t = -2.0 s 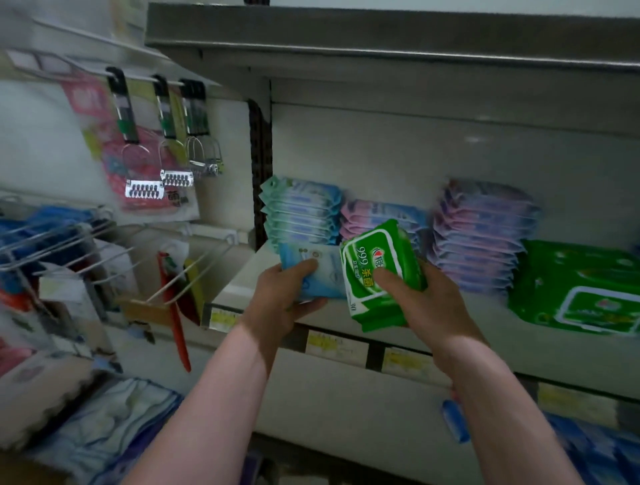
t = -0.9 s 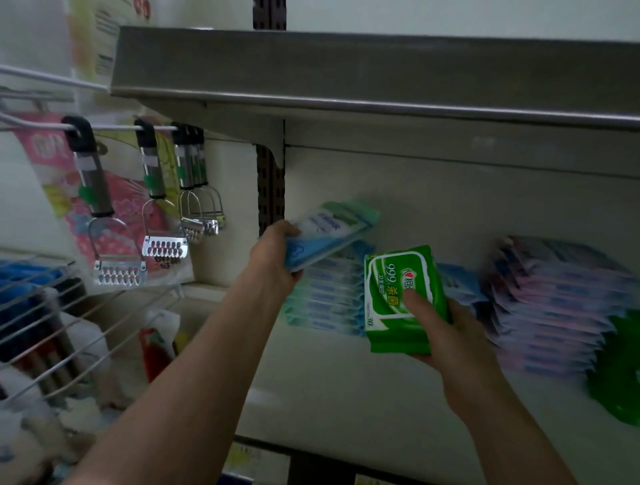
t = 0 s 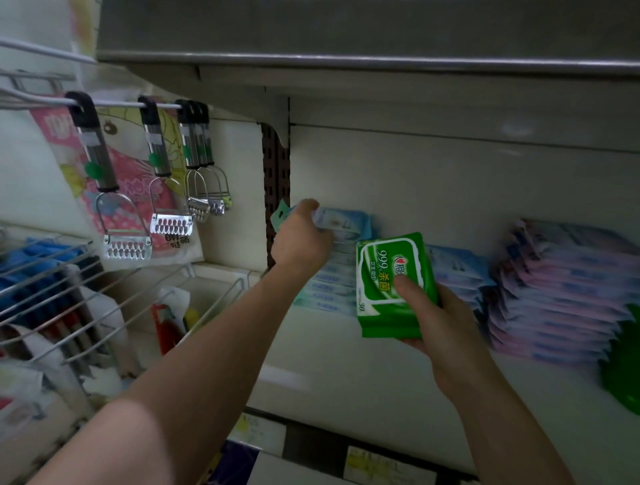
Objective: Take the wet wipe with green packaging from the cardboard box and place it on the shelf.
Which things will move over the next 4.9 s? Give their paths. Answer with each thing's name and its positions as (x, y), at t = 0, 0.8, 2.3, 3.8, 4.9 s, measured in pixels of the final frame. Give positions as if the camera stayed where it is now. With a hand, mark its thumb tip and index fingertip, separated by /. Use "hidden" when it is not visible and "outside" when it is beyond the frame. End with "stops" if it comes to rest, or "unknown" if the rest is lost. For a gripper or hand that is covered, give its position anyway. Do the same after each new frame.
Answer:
green wet wipe pack: (395, 286) (392, 291) (507, 389) outside hidden
left hand: (324, 227)/(318, 209) (344, 231)/(346, 219) (489, 379)/(475, 349) outside/(628, 405) unknown
right hand: (396, 276)/(395, 269) (392, 282)/(392, 277) (546, 379)/(547, 325) outside unknown

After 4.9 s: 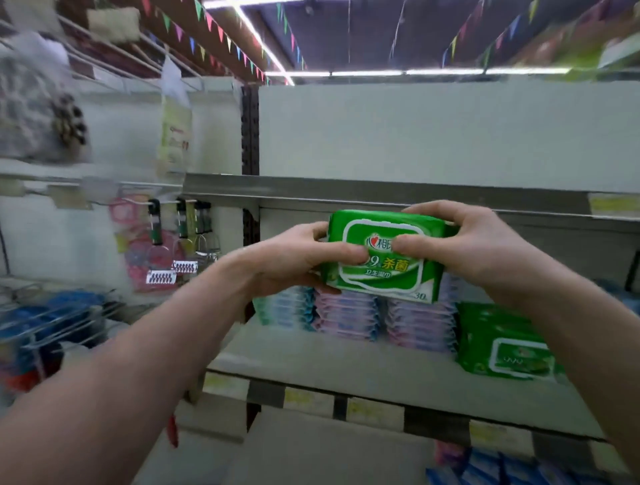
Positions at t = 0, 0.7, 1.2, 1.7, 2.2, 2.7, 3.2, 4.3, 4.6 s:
green wet wipe pack: (385, 256) (345, 150) (351, 171) (350, 172) (351, 172) (348, 174) (350, 170) (330, 166) (330, 166)
left hand: (365, 264)/(367, 243) (330, 152)/(329, 132) (340, 172)/(336, 161) (342, 176)/(338, 150) (341, 171)/(342, 149) (349, 158)/(352, 150) (339, 166)/(345, 138) (372, 309)/(388, 320) outside
right hand: (393, 247)/(395, 216) (353, 140)/(351, 124) (359, 173)/(351, 154) (358, 176)/(353, 147) (361, 175)/(346, 147) (363, 166)/(347, 152) (366, 167)/(350, 164) (377, 338)/(375, 353) outside

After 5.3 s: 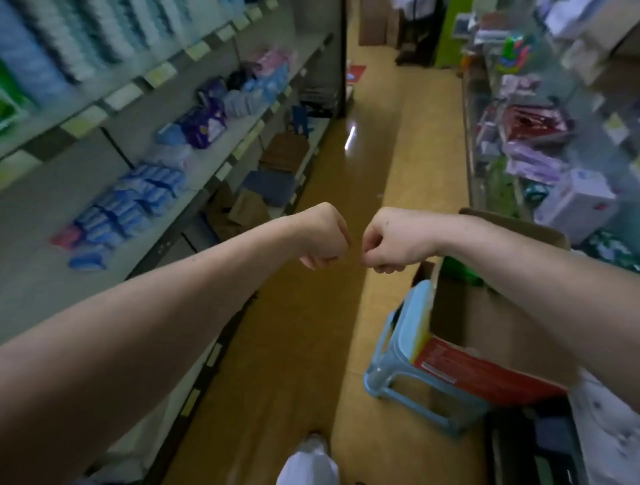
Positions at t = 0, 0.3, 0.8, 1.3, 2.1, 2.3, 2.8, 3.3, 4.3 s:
green wet wipe pack: hidden hidden (516, 244) (503, 266) (495, 277) (497, 276) (517, 273) (415, 229) outside
green wet wipe pack: hidden hidden (485, 237) (478, 254) (469, 272) (474, 280) (485, 266) (379, 228) outside
left hand: (339, 247)/(354, 241) (409, 240)/(416, 238) (479, 261)/(481, 256) (470, 269)/(470, 253) (458, 282)/(458, 259) (470, 299)/(452, 274) (501, 274)/(481, 275) (399, 230)/(382, 235) outside
right hand: (362, 259)/(367, 270) (446, 251)/(448, 260) (521, 264)/(521, 271) (494, 279)/(507, 263) (486, 290)/(500, 266) (490, 287)/(506, 273) (512, 274)/(520, 268) (410, 221)/(415, 226) outside

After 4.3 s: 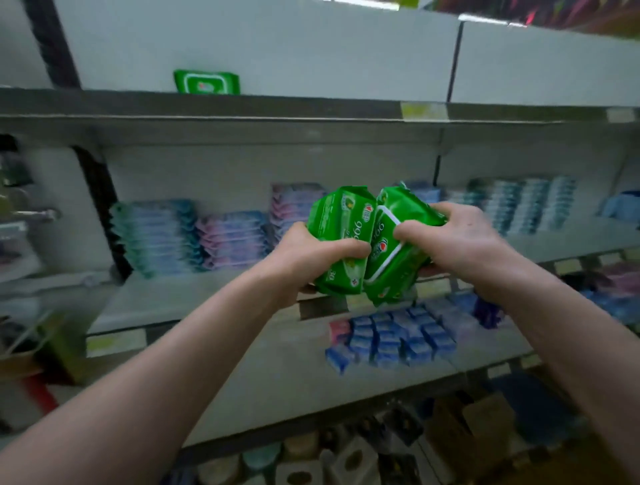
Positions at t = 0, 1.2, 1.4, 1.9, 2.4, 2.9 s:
green wet wipe pack: (400, 243) (204, 23) (193, 40) (191, 70) (208, 75) (211, 75)
green wet wipe pack: (342, 239) (141, 11) (135, 18) (147, 34) (139, 50) (143, 51)
left hand: (371, 250)/(354, 244) (169, 20)/(135, 2) (159, 26)/(145, 30) (162, 23)/(168, 45) (156, 36)/(155, 57) (158, 35)/(158, 57)
right hand: (395, 228)/(403, 227) outside/(193, 0) (184, 34)/(188, 34) (191, 60)/(188, 59) (184, 66)/(193, 43) (205, 79)/(180, 27)

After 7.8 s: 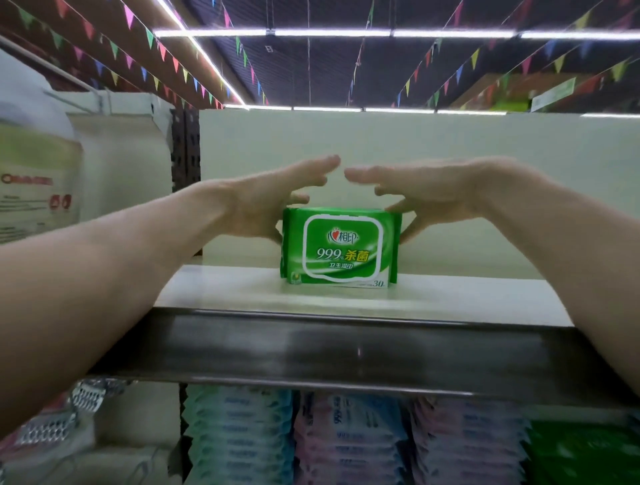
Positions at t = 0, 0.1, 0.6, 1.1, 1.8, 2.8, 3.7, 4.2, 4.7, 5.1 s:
light blue and mint wipe pack: (240, 396) (240, 396) (240, 396) (240, 396) (240, 396) (240, 396) (240, 396) (243, 384) (262, 382) (260, 383)
stack of mint and blue wipe packs: (240, 445) (240, 445) (240, 445) (240, 445) (240, 445) (243, 453) (238, 442) (248, 430) (264, 430) (260, 432)
left hand: (358, 164)/(347, 187) (358, 237)/(355, 216) (343, 246)/(344, 219) (354, 247)/(341, 222) (352, 482)/(347, 472) (210, 469)/(217, 381) (245, 410)/(240, 360) (209, 378)/(246, 413) (232, 381)/(261, 416) (229, 382)/(243, 423)
right hand: (339, 178)/(339, 178) (348, 247)/(325, 208) (351, 257)/(338, 232) (365, 276)/(348, 221) (353, 481)/(315, 432) (268, 469)/(256, 406) (253, 452)/(247, 411) outside/(229, 474) outside/(246, 484) (231, 483)/(238, 471)

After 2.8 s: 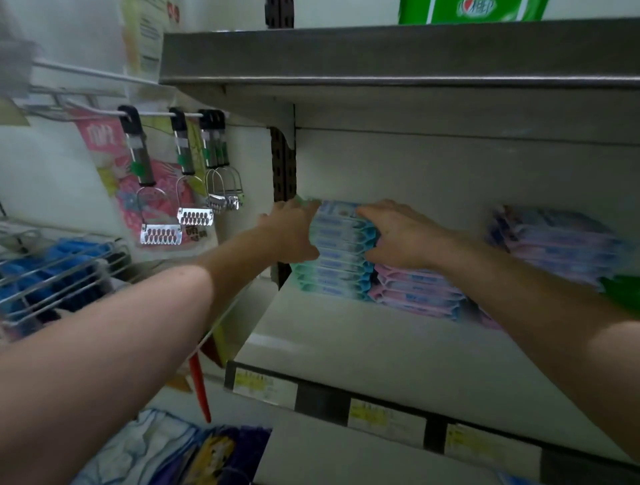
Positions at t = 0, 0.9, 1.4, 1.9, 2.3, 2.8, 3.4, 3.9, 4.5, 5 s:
light blue and mint wipe pack: (335, 210) (335, 210) (333, 210) (348, 213) stops
left hand: (316, 252)/(316, 195) (337, 226)/(329, 194) (304, 203)/(333, 237) (322, 210)/(344, 244) (320, 210)/(329, 248) (335, 219)/(339, 204) (402, 255)/(411, 237) (405, 245)/(414, 239) (393, 269)/(413, 231) (389, 270)/(412, 231)
right hand: (363, 253)/(351, 213) (343, 255)/(338, 228) (321, 294)/(320, 277) (329, 300)/(332, 287) (323, 278)/(326, 277) (340, 236)/(336, 246) (433, 268)/(434, 250) (433, 255)/(433, 239) (427, 309)/(426, 313) (432, 313)/(419, 314)

